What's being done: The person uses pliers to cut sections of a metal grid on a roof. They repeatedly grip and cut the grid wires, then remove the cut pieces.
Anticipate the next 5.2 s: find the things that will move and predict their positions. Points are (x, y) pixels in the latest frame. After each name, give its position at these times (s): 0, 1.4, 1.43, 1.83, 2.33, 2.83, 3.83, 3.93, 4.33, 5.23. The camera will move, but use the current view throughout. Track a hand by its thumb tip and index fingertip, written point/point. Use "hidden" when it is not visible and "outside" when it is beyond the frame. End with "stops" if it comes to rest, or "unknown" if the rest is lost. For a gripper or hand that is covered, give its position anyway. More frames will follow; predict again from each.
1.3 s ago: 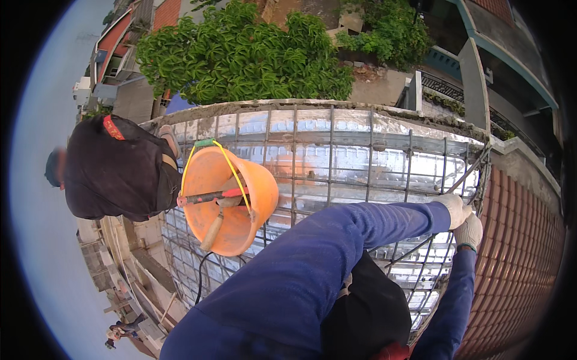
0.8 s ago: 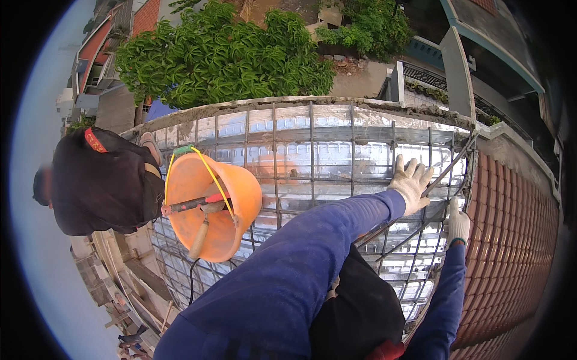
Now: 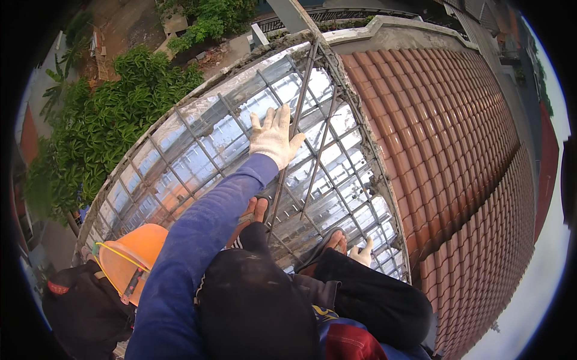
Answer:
dark steel pliers: hidden (372, 151) (370, 147) (368, 119) (354, 118) (356, 120) (356, 130) (357, 127) (361, 123) (360, 129)
left hand: (303, 134)/(284, 105) (342, 111)/(338, 109) (340, 111)/(336, 109) (336, 115)/(335, 115) (335, 107)/(334, 109) (346, 106)/(341, 113) (330, 97)/(332, 99) (308, 94)/(306, 87) (240, 102)/(216, 87) (239, 103)/(219, 87)
right hand: (355, 247)/(370, 239) (396, 170)/(390, 152) (396, 164)/(391, 146) (393, 128)/(384, 107) (388, 122)/(380, 107) (382, 122)/(380, 116) (375, 145)/(382, 146) (377, 139)/(384, 141) (382, 133)/(389, 140) (381, 143)/(390, 133)

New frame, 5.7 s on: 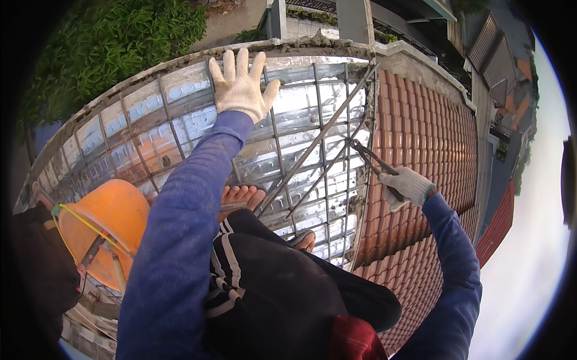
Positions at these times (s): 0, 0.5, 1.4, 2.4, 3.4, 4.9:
left hand: (273, 81)/(260, 53) (273, 81)/(261, 53) (280, 84)/(264, 55) (273, 81)/(260, 53) (271, 81)/(258, 53) (369, 135)/(369, 104)
right hand: (383, 177)/(385, 186) (374, 189)/(377, 191) (381, 175)/(384, 176) (376, 181)/(373, 190) (372, 180)/(373, 189) (381, 174)/(390, 169)

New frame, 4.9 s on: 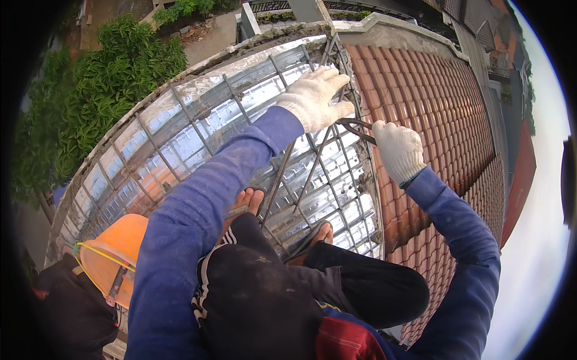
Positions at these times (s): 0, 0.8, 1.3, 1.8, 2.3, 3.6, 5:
dark steel pliers: (359, 129) (344, 165) (319, 205) (340, 196) (344, 203) stops
left hand: (345, 105)/(338, 75) (356, 143)/(343, 134) (315, 132)/(322, 128) (309, 142)/(315, 134) (318, 146)/(318, 143) (152, 158)/(129, 168) (154, 157)/(132, 167)
right hand: (377, 143)/(384, 135) (342, 167)/(339, 166) (340, 225)/(333, 206) (341, 214)/(355, 196) (329, 163)/(329, 154) (348, 88)/(356, 93) (351, 90)/(359, 93)

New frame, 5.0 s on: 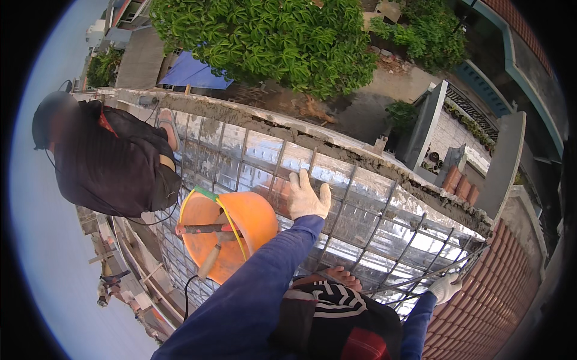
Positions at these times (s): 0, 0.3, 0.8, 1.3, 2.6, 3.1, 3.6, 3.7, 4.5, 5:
thin tie wire: hidden hidden hidden (419, 270) (451, 256) (452, 257) (448, 260) (450, 259) (454, 251) (460, 252)
left hand: (326, 187)/(302, 170) (326, 185)/(302, 169) (317, 176)/(295, 162) (413, 260)/(421, 244) (444, 248)/(445, 242) (450, 248)/(446, 243) (448, 262)/(451, 253) (444, 266)/(452, 257) (454, 258)/(453, 250) (461, 253)/(453, 251)
right hand: (458, 274)/(459, 277) (459, 274)/(459, 276) (456, 278)/(458, 276) (424, 284)/(426, 275) (455, 265)/(453, 260) (455, 264)/(453, 259) (451, 269)/(450, 256) (448, 269)/(449, 255) (457, 256)/(455, 253) (453, 254)/(451, 256)

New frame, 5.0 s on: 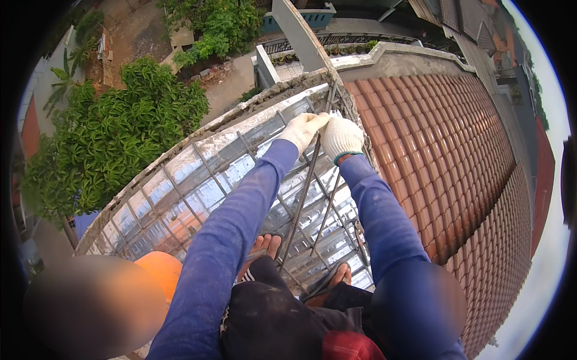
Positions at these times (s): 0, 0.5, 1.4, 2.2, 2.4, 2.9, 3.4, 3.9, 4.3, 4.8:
dark steel pliers: (362, 243) (362, 243) (361, 235) (355, 214) (361, 190) (347, 132) (341, 128) (343, 138) (345, 146) (346, 144)
thin tie wire: (327, 119) (329, 129) hidden hidden hidden (329, 124) (327, 127) stops
left hand: (323, 117)/(322, 125) (319, 118)/(324, 119) (329, 131)/(333, 126) (326, 135)/(332, 126) (328, 126)/(333, 123) (324, 124)/(331, 125) (330, 144)/(330, 132) (327, 126)/(331, 125) (328, 141)/(329, 129) (325, 141)/(327, 131)
right hand: (325, 128)/(328, 131) (342, 145)/(345, 154) (363, 244)/(370, 235) (366, 222)/(361, 218) (378, 204)/(371, 191) (382, 147)/(364, 131) (375, 132)/(370, 126) (369, 152)/(376, 135) (359, 147)/(368, 159) (364, 166)/(377, 161)

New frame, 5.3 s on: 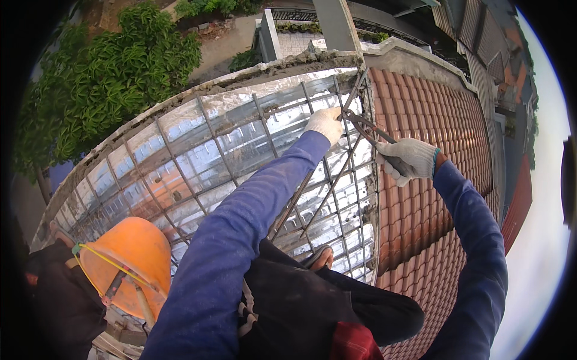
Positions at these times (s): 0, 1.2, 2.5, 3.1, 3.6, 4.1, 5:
dark steel pliers: (372, 134) (372, 136) (367, 151) (345, 185) (353, 204) (352, 213) (350, 230)
thin tie wire: (343, 113) (342, 113) (350, 119) (334, 99) (327, 105) (319, 172) (330, 171)
left hand: (337, 124)/(340, 115) (339, 123)/(339, 115) (344, 133)/(347, 114) (332, 94)/(333, 91) (323, 109)/(326, 103) (314, 168)/(315, 160) (321, 171)/(316, 166)
right hand: (378, 147)/(386, 160) (379, 158)/(383, 157) (364, 153)/(359, 162) (341, 200)/(335, 178) (352, 220)/(354, 203) (326, 187)/(320, 182) (336, 181)/(339, 182)

